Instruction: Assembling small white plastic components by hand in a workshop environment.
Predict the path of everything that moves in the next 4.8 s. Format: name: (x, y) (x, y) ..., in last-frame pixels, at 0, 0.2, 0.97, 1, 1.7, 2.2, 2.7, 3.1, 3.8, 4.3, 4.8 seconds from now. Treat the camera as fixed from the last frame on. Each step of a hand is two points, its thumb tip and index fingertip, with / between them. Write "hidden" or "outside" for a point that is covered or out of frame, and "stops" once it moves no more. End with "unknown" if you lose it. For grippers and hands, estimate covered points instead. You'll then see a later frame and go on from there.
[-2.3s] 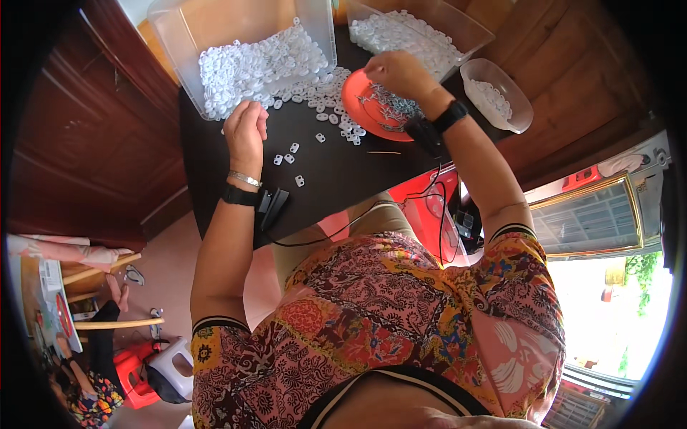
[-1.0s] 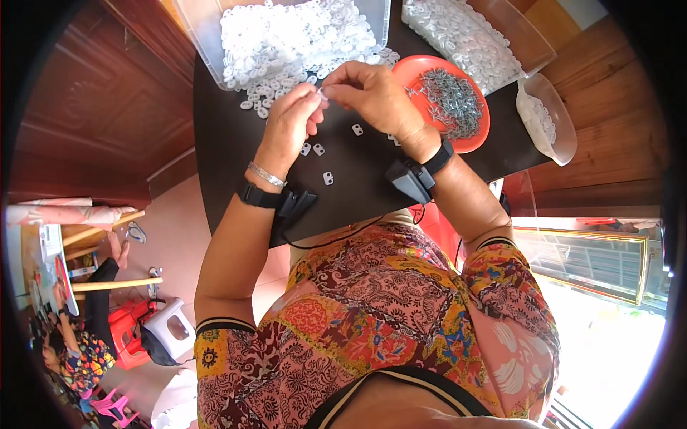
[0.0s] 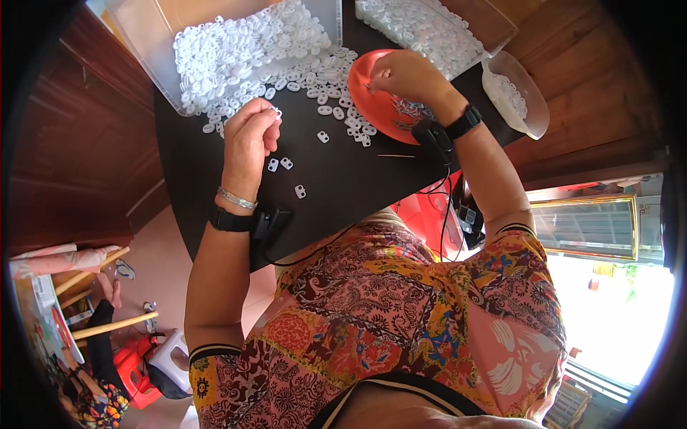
white plastic two-hole base piece: (277, 113) (278, 112) (279, 113) (279, 113) (285, 113) (317, 124) (298, 117) (296, 117) (299, 121) stops
left hand: (271, 108)/(277, 123) (274, 109)/(278, 124) (273, 110)/(280, 124) (274, 110)/(279, 124) (283, 111)/(287, 122) (311, 126)/(313, 126) (286, 116)/(298, 123) (289, 116)/(295, 128) (295, 122)/(294, 133) stops
right hand: (375, 82)/(380, 79) (371, 85)/(375, 83) (394, 78)/(393, 75) (394, 77)/(392, 75) (383, 74)/(386, 87) (315, 89)/(326, 116) (303, 105)/(310, 118) (309, 95)/(311, 106) (302, 104)/(307, 115) (301, 107)/(305, 116) (299, 109)/(302, 118)

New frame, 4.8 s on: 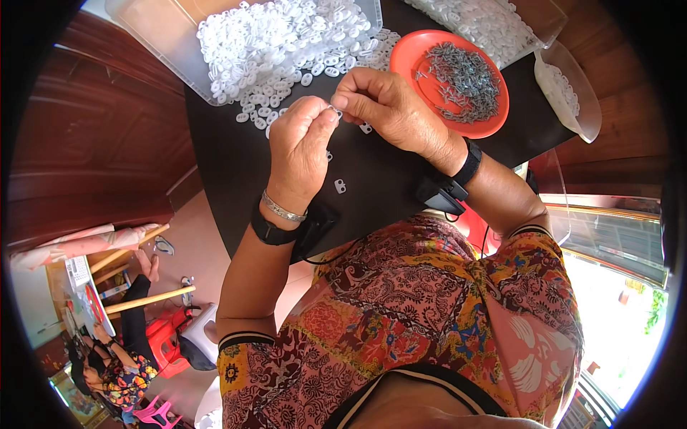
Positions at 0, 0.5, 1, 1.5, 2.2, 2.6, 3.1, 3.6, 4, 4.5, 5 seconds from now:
white plastic two-hole base piece: (336, 114) (310, 105) (333, 115) (335, 117) (305, 100) (309, 100) (301, 99) (298, 99) (296, 98) (304, 100) (303, 101)
white oval plastic cover: hidden hidden hidden hidden (307, 73) (301, 84) (301, 78) (294, 87) (296, 92) (304, 96) (303, 99)
small metal pin: (332, 106) (311, 97) (333, 110) (336, 112) hidden hidden (315, 129) stops
left hand: (331, 111)/(332, 123) (307, 101)/(314, 109) (326, 116)/(327, 124) (330, 116)/(328, 127) (296, 96)/(307, 105) (298, 97)/(310, 106) (293, 99)/(301, 109) (293, 98)/(300, 106) (290, 96)/(300, 103) (293, 95)/(304, 104) (287, 94)/(304, 107)
right hand: (337, 100)/(340, 109) (363, 78)/(361, 81) (323, 70)/(316, 61) (314, 77)/(308, 69) (314, 66)/(299, 65) (312, 77)/(305, 74) (314, 74)/(310, 73) (307, 91)/(300, 80) (302, 108)/(296, 89) stops

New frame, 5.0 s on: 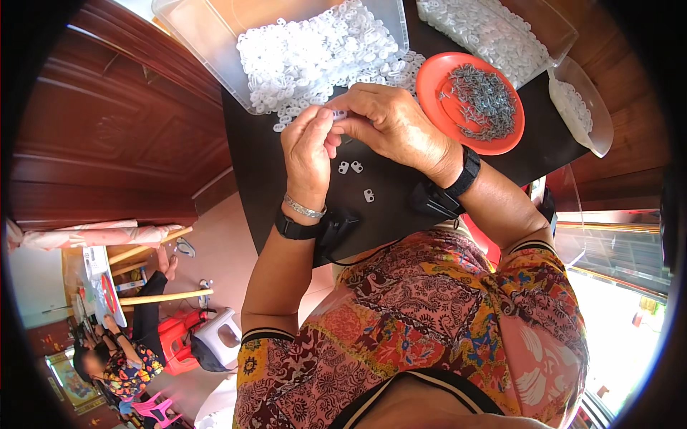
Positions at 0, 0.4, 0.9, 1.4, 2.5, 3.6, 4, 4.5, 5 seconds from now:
white plastic two-hole base piece: (343, 167) (343, 167) (343, 167) (343, 167) hidden (338, 113) (315, 106) hidden hidden
left hand: (325, 108)/(338, 121) (324, 111)/(336, 130) (278, 96)/(293, 103) (297, 99)/(306, 101) (302, 102)/(310, 105) (336, 111)/(339, 120) (315, 104)/(319, 111) (316, 105)/(318, 114) (302, 102)/(307, 109)
right hand: (340, 126)/(333, 108) (342, 127)/(337, 115) outside outside (344, 153)/(344, 148) (348, 111)/(347, 106) (349, 131)/(346, 125) (352, 134)/(353, 131) (350, 140)/(346, 134)

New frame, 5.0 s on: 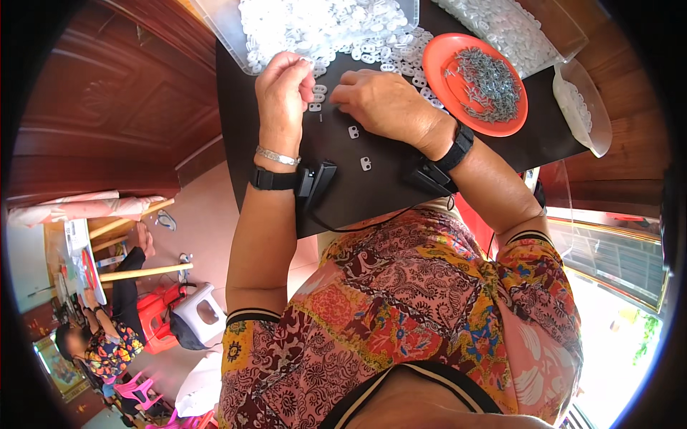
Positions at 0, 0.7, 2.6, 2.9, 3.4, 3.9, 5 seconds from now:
small metal pin: (321, 117) hidden (342, 63) (340, 66) hidden hidden hidden
white plastic two-hole base piece: hidden hidden (341, 72) (340, 75) (328, 69) hidden (285, 65)
left hand: (304, 61)/(308, 69) (258, 69)/(265, 72) (336, 72)/(335, 82) (335, 75)/(337, 84) (323, 69)/(326, 75) (260, 67)/(267, 72) (282, 65)/(286, 71)
right hand: (349, 106)/(345, 100) (310, 124)/(313, 120) (347, 58)/(345, 65) (346, 65)/(343, 72) (351, 54)/(345, 50) (337, 81)/(328, 71) (335, 88)/(327, 82)

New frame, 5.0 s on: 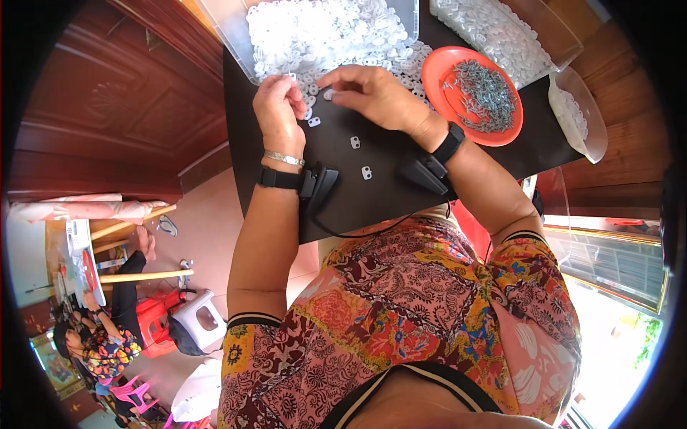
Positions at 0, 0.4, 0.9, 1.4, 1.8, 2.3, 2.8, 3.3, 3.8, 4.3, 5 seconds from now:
white plastic two-hole base piece: (291, 77) (319, 81) (329, 80) (334, 85) (334, 88) (334, 89) (334, 90) (329, 82) (333, 88) (331, 87) (337, 89)
white oval plastic cover: (328, 94) (341, 72) (337, 76) (337, 72) (335, 72) (335, 73) (329, 79) (328, 78) (333, 85) (331, 84) (337, 87)
left hand: (288, 78)/(292, 84) (313, 80)/(320, 86) (320, 80)/(330, 84) (327, 85)/(331, 95) (328, 87)/(331, 97) (328, 87)/(330, 97) (327, 85)/(330, 95) (324, 80)/(330, 89) (316, 79)/(328, 87) (316, 77)/(329, 89) (321, 79)/(331, 96)
right hand: (338, 101)/(331, 94) (348, 70)/(339, 68) (349, 70)/(342, 72) (349, 67)/(343, 67) (347, 71)/(342, 69) (347, 72)/(343, 71) (341, 83)/(337, 78) (337, 91)/(336, 78) (334, 100)/(329, 76) (333, 102)/(322, 75) (336, 100)/(331, 81)

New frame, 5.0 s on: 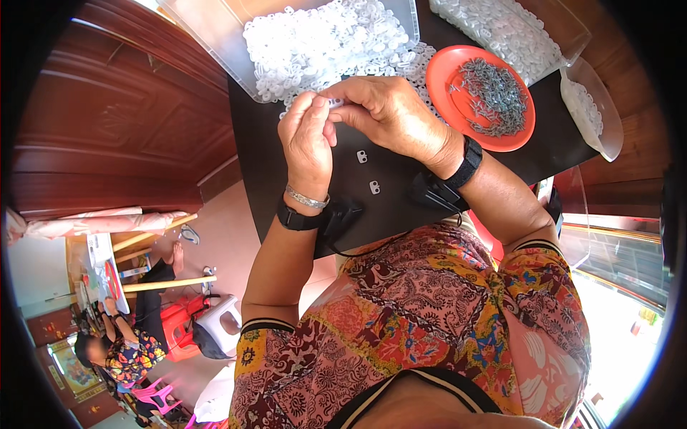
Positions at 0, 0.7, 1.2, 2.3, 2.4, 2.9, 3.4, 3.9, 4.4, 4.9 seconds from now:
white plastic two-hole base piece: hidden (319, 137) (319, 137) (335, 92) (334, 92) (342, 94) (341, 98) (342, 99) (345, 101) (349, 104)
left hand: (319, 95)/(331, 110) (292, 95)/(306, 108) (257, 93)/(265, 97) (339, 93)/(344, 101) (335, 95)/(342, 101) (336, 94)/(353, 110) (334, 98)/(346, 107) (334, 95)/(343, 106) (342, 98)/(347, 111) (344, 98)/(349, 111)
right hand: (336, 116)/(329, 97) (371, 49)/(367, 32) (378, 43)/(371, 32) (347, 88)/(348, 86) (347, 93)/(345, 90) (352, 92)/(357, 91) (351, 103)/(352, 93) (425, 60)/(421, 53) (453, 81)/(454, 80) (463, 70)/(466, 68)

